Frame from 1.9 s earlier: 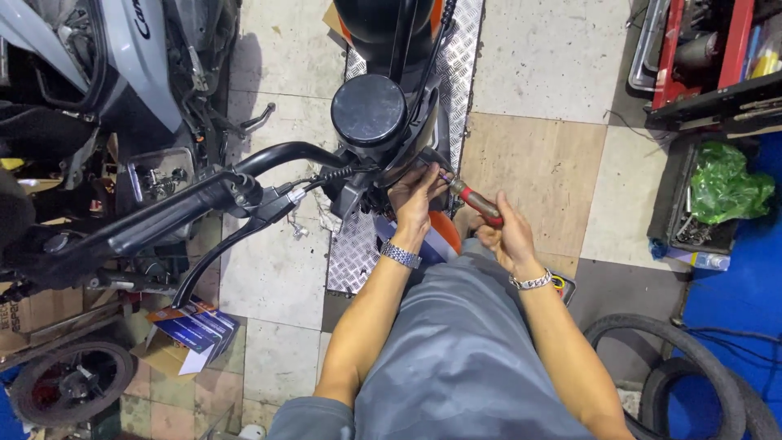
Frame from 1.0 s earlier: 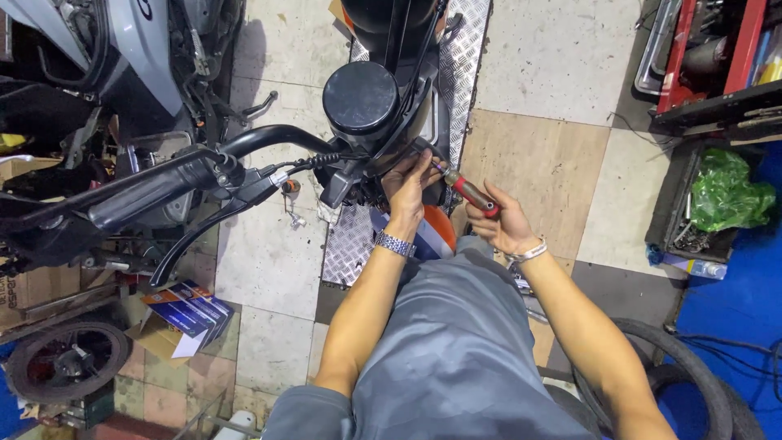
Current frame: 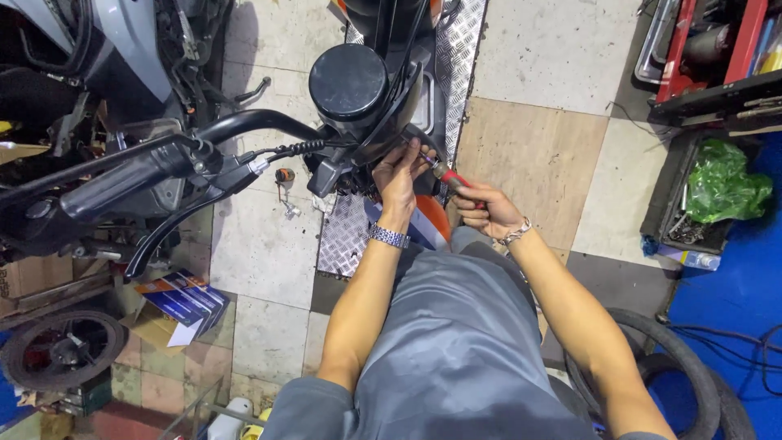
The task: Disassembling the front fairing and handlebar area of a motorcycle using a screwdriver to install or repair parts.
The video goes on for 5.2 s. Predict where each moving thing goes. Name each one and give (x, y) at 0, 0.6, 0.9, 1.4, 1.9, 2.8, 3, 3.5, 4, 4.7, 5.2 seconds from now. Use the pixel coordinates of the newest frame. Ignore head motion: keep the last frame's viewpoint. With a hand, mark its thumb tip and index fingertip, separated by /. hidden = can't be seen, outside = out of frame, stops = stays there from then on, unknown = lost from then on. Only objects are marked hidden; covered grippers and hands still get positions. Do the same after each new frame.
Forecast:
red-handled screwdriver: (451, 178) (452, 178) (452, 178) (452, 179) (456, 178) (451, 181) (450, 182) (447, 179) (460, 188) (473, 225) (452, 212)
left hand: (419, 138)/(417, 143) (418, 137)/(417, 140) (416, 138)/(417, 138) (414, 137)/(415, 138) (414, 137)/(417, 140) (421, 140)/(415, 143) (423, 140)/(417, 145) (417, 137)/(413, 137) (411, 142)/(407, 139) (418, 162)/(410, 148) (404, 174)/(404, 158)
right hand: (457, 194)/(451, 183) (459, 193)/(457, 176) (460, 187)/(459, 187) (461, 184)/(458, 182) (466, 174)/(455, 184) (457, 199)/(471, 190) (472, 178)/(461, 192) (475, 179)/(462, 197) (491, 201)/(480, 196) (498, 233)/(486, 228) (486, 224)/(474, 219)

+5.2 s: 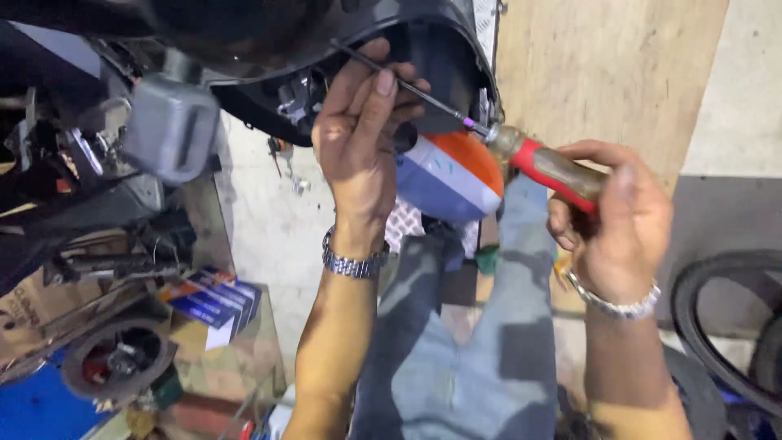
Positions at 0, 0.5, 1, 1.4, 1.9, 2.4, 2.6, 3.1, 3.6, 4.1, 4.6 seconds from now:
red-handled screwdriver: (516, 149) (571, 65) (528, 45) (521, 45) (525, 48) (527, 50) (524, 46) (502, 57) (479, 65) (466, 67) (452, 112)
left hand: (385, 79)/(382, 43) (407, 69)/(402, 36) (377, 102)/(394, 89) (377, 89)/(395, 71) (374, 80)/(392, 63) (381, 75)/(401, 52) (376, 67)/(395, 38) (360, 54)/(388, 36) (365, 17)/outside (348, 14)/(369, 4) (365, 22)/(385, 21)
right hand: (615, 165)/(570, 155) (618, 147)/(618, 120) (573, 135)/(564, 141) (568, 131)/(559, 140) (571, 147)/(562, 143) (571, 141)/(562, 145) (572, 141)/(562, 113) (556, 150)/(564, 180) (538, 125)/(496, 48) (492, 136)/(459, 69) (439, 106)/(443, 116)

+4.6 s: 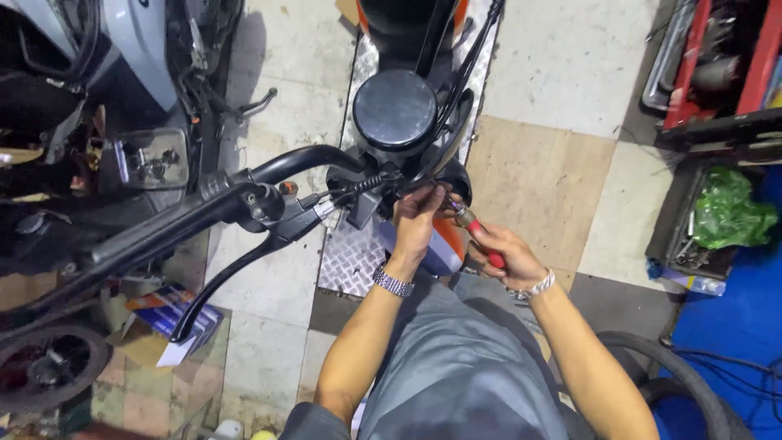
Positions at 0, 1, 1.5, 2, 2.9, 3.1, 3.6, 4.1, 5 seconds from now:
red-handled screwdriver: (474, 229) (483, 211) (484, 209) (491, 205) (482, 211) (479, 212) (481, 214) (478, 213) (473, 211)
left hand: (445, 186)/(451, 185) (453, 181)/(456, 176) (450, 172)/(452, 173) (405, 61)/(380, 55) (427, 42)/(377, 43) (425, 41)/(377, 42) (425, 46)/(374, 44) (426, 54)/(378, 58) (455, 186)/(449, 188)
right hand: (471, 226)/(468, 228) (475, 226)/(479, 204) (499, 213)/(487, 219) (499, 213)/(488, 221) (472, 239)/(496, 240) (471, 239)/(492, 244) (479, 228)/(495, 234) (487, 213)/(472, 215) (461, 221)/(472, 201)

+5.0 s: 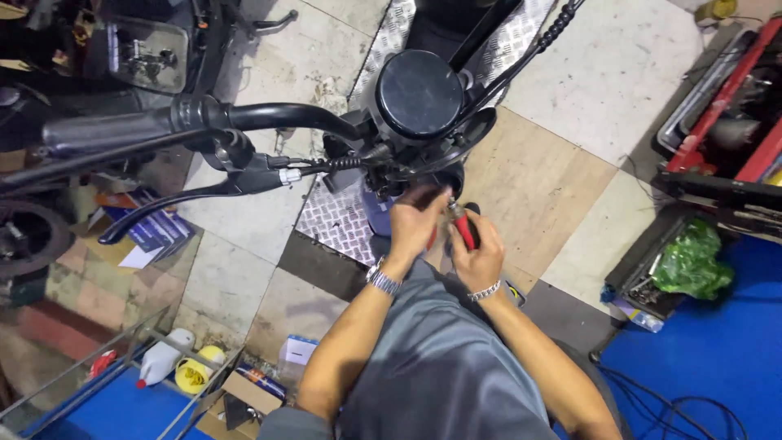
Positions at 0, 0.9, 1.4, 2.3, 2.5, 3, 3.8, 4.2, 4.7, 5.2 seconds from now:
left hand: (452, 193)/(445, 193) (451, 177)/(454, 177) (453, 184)/(450, 182) (456, 186)/(447, 185) (455, 185)/(447, 187) (455, 184)/(447, 187) (457, 181)/(450, 185) (456, 181)/(452, 183) (454, 180)/(451, 180) (451, 177)/(452, 173)
right hand: (448, 228)/(463, 212) (468, 244)/(483, 232) (464, 241)/(487, 226) (460, 227)/(467, 221) (469, 230)/(458, 233) (463, 234)/(472, 220) (485, 232)/(478, 234) (486, 228)/(477, 236) (490, 225)/(481, 239) (497, 222)/(478, 237)

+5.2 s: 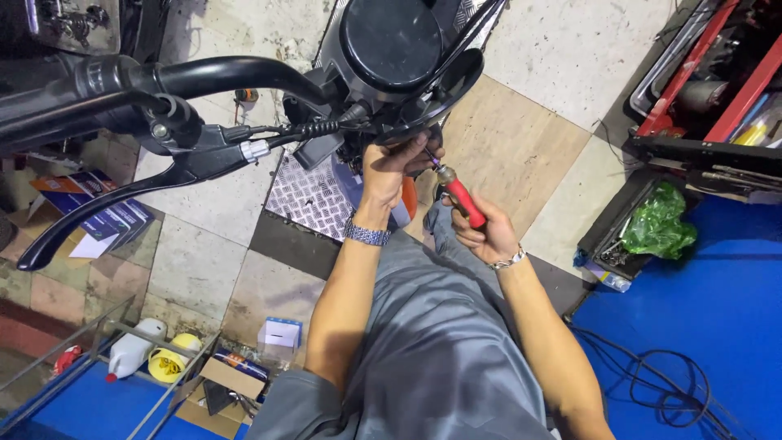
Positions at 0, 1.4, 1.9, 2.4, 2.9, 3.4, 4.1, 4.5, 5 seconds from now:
red-handled screwdriver: (453, 186) (454, 186) (448, 186) (453, 189) (475, 215) (535, 229) (516, 155) (512, 147) (494, 128)
small glossy black visor panel: (442, 98) (445, 105) (444, 100) (440, 95) (456, 134) (502, 117) (416, 95) (407, 85) (398, 74)
left hand: (427, 136)/(428, 132) (428, 137)/(429, 137) (419, 148)/(405, 138) (421, 133)/(403, 127) (442, 167)/(426, 161) (481, 120)/(472, 122) (433, 99)/(422, 105) (419, 75)/(417, 80) (441, 78)/(437, 82)
right hand: (476, 185)/(457, 203) (451, 200)/(471, 185) (463, 186)/(455, 199) (469, 175)/(449, 196) (479, 215)/(472, 214) (538, 230)/(526, 226) (519, 159)/(512, 156) (514, 147)/(505, 150) (493, 129)/(490, 128)

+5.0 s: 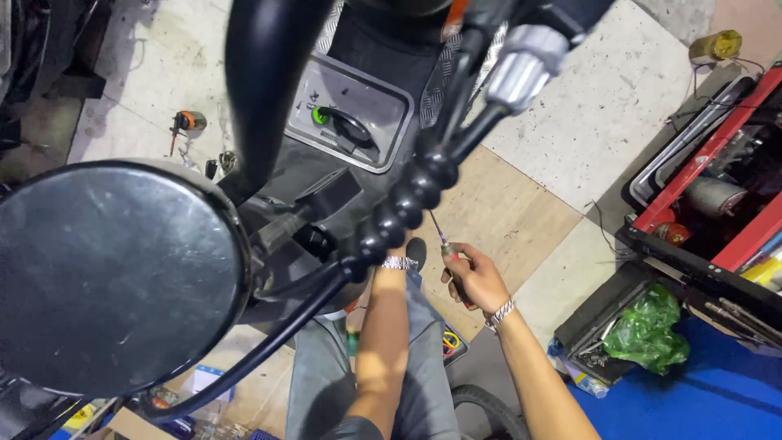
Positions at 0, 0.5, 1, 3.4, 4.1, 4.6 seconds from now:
red-handled screwdriver: (448, 254) (454, 286) (420, 422) outside outside outside
round black speedometer housing with bracket: (116, 279) (116, 279) (116, 279) hidden hidden (112, 48)
left hand: (400, 161)/(396, 163) (416, 202)/(412, 199) (373, 363)/(381, 349) unknown
right hand: (446, 259)/(445, 250) (452, 294)/(451, 284) outside/(425, 408) outside outside (51, 20)/outside

